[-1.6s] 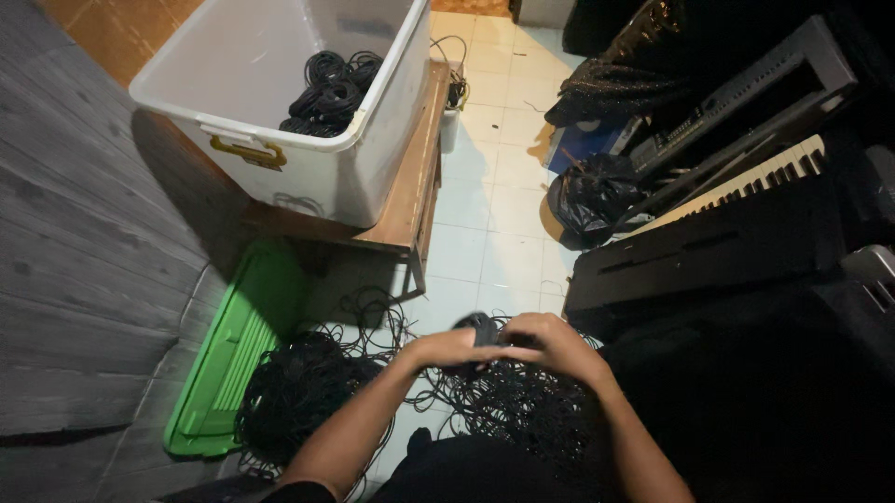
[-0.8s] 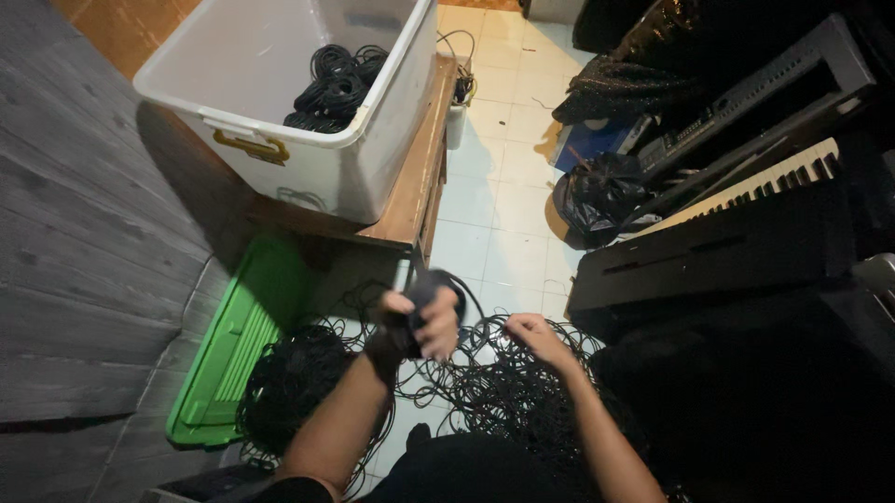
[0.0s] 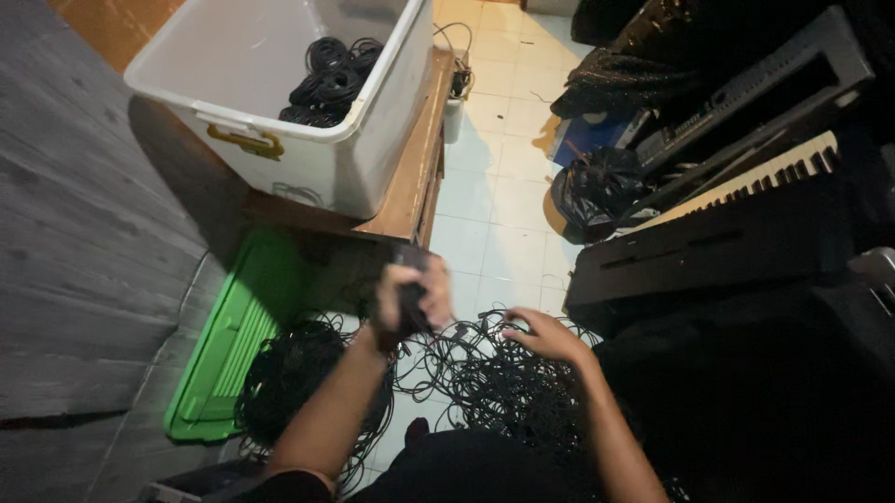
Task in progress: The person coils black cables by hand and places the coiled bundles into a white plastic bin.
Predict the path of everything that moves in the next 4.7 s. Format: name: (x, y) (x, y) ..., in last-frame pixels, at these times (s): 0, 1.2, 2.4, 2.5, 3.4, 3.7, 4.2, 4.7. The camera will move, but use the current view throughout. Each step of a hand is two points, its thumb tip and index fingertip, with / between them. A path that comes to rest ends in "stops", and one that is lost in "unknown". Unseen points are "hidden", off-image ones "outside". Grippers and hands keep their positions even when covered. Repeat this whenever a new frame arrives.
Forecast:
black cable coil: (411, 289) (423, 281) (473, 341) (459, 328) (470, 341) (475, 373) (482, 371) (481, 357)
left hand: (409, 271)/(418, 287) (439, 269)/(443, 278) (474, 346)/(474, 359) (462, 327)/(466, 341) (498, 351)/(478, 362) (499, 383)/(492, 392) (488, 388)/(487, 394) (483, 377)/(484, 383)
right hand: (503, 331)/(504, 309) (484, 328)/(486, 342) (501, 321)/(492, 326) (493, 326)/(485, 332) (504, 350)/(505, 337) (503, 360)/(509, 342) (501, 342)/(505, 338) (503, 327)/(498, 334)

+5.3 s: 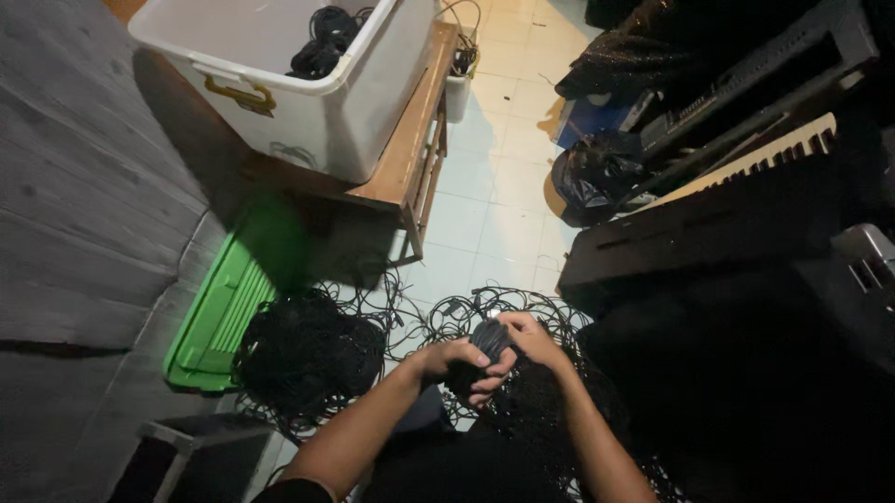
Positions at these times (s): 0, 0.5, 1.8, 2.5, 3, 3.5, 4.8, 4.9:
black cable coil: (482, 349) (433, 293) (481, 364) (445, 299) (396, 262) (410, 251) (434, 312) (432, 305)
left hand: (483, 360)/(487, 373) (437, 271)/(448, 287) (497, 360)/(491, 379) (446, 302)/(458, 312) (405, 254)/(415, 254) (447, 270)/(430, 268) (425, 295)/(440, 319) (416, 287)/(431, 312)
right hand: (498, 327)/(491, 331) (478, 359)/(477, 346) (497, 304)/(495, 311) (470, 339)/(458, 344) (478, 345)/(482, 341) (511, 349)/(507, 341) (489, 316)/(485, 319) (497, 309)/(493, 310)

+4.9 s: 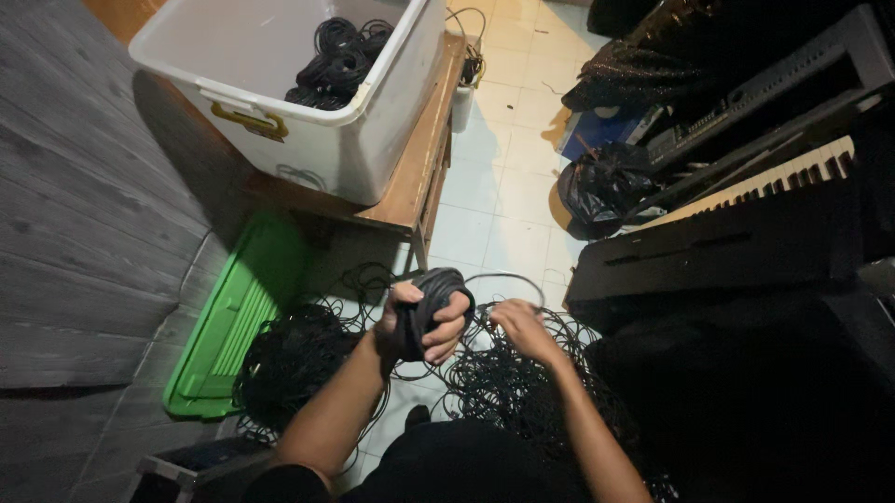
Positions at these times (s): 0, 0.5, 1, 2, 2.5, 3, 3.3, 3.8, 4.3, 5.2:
black cable coil: (431, 312) (471, 336) (469, 332) (429, 302) (401, 275) (464, 322) (413, 267) (445, 301) (466, 290) (344, 260)
left hand: (420, 294)/(433, 319) (483, 316)/(487, 341) (474, 330)/(483, 345) (424, 278)/(440, 295) (382, 238)/(404, 259) (470, 310)/(479, 324) (419, 253)/(431, 259) (479, 318)/(455, 324) (465, 291)/(470, 309) (326, 266)/(342, 270)
right hand: (494, 318)/(490, 319) (495, 327)/(484, 294) (492, 311)/(486, 306) (523, 296)/(517, 289) (540, 290)/(536, 291) (484, 322)/(487, 293) (452, 342)/(465, 336) (498, 329)/(508, 316) (551, 261)/(549, 260) (630, 262)/(627, 273)

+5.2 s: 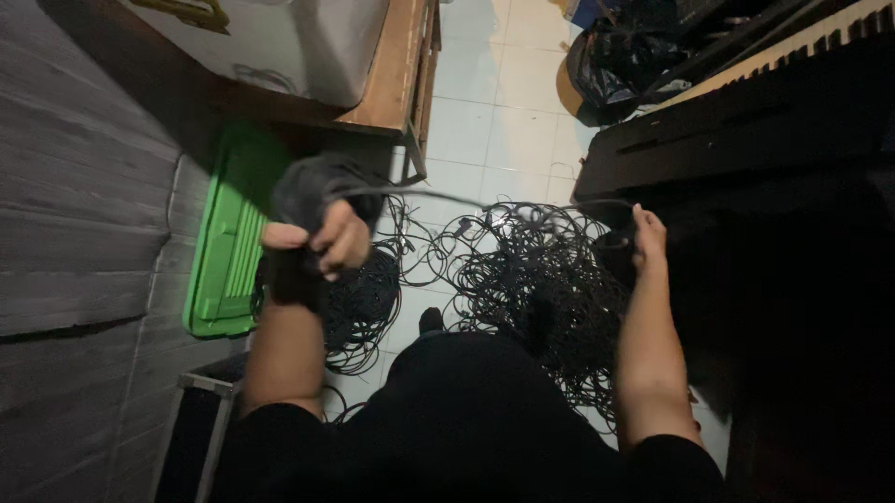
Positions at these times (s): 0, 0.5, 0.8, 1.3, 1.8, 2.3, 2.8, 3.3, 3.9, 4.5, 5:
black cable coil: (319, 217) (438, 193) (369, 147) (468, 240) (430, 189) (349, 155) (338, 157) (253, 161) (426, 227) (448, 266) (473, 286)
left hand: (290, 239)/(312, 240) (426, 206)/(433, 218) (365, 133)/(378, 137) (485, 219)/(489, 252) (417, 189)/(423, 207) (324, 137)/(344, 160) (311, 127)/(331, 146) (213, 137)/(241, 158) (419, 216)/(427, 234) (467, 256)/(472, 272) (482, 279)/(482, 301)
right hand: (635, 196)/(631, 208) (468, 228)/(467, 199) (465, 230)/(466, 230) (547, 204)/(542, 188) (476, 216)/(480, 159) (500, 212)/(497, 211) (560, 180)/(556, 184) (655, 191)/(651, 194) (474, 235)/(469, 229) (506, 230)/(503, 217) (513, 232)/(502, 223)

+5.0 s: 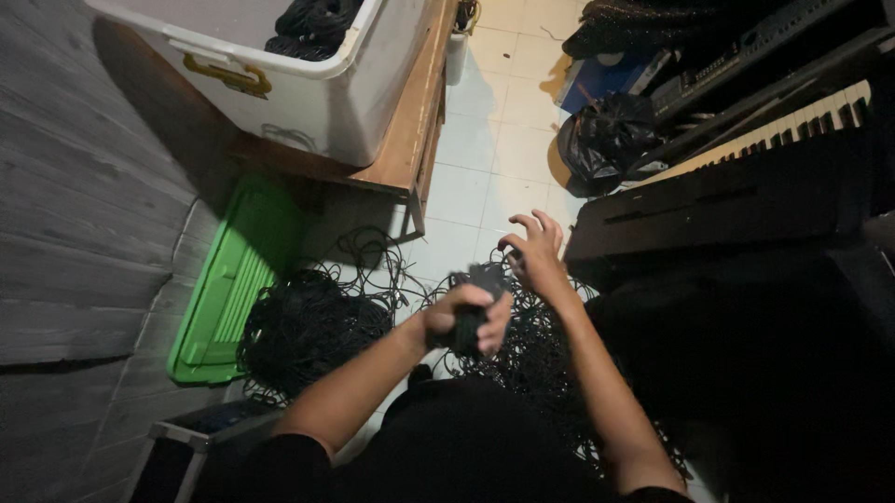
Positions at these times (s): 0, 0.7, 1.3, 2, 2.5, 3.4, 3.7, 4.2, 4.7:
black cable coil: (475, 307) (430, 278) (340, 207) (464, 301) (414, 255) (459, 282) (480, 302) (413, 237) (414, 231)
left hand: (485, 299)/(485, 321) (425, 261)/(435, 279) (341, 174)/(350, 175) (461, 305)/(475, 315) (407, 243)/(421, 237) (489, 314)/(470, 319) (483, 327)/(490, 333) (413, 237)/(431, 228) (473, 253)/(448, 249)
right hand: (514, 256)/(503, 247) (509, 265)/(499, 230) (478, 312)/(472, 318) (508, 272)/(504, 278) (467, 306)/(465, 312) (517, 275)/(516, 267) (508, 268)/(511, 279) (482, 302)/(486, 315) (483, 317)/(482, 299)

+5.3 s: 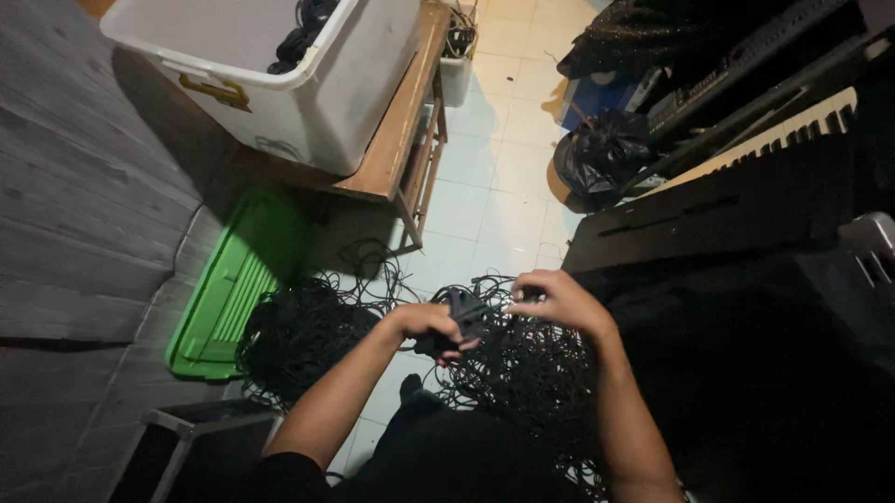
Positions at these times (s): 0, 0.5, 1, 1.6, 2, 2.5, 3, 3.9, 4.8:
black cable coil: (454, 320) (381, 286) (458, 267) (377, 220) (443, 301) (472, 313) (400, 241) (473, 319) (403, 240)
left hand: (454, 339)/(460, 346) (338, 299)/(365, 305) (427, 274)/(447, 285) (424, 228)/(421, 222) (472, 313)/(468, 333) (460, 324)/(476, 335) (397, 227)/(409, 219) (491, 344)/(487, 352) (387, 226)/(410, 218)
right hand: (518, 310)/(518, 295) (562, 260)/(563, 268) (519, 245)/(501, 237) (483, 328)/(482, 324) (511, 302)/(508, 294) (506, 286)/(503, 295) (471, 330)/(470, 335) (513, 311)/(524, 301) (482, 329)/(482, 330)

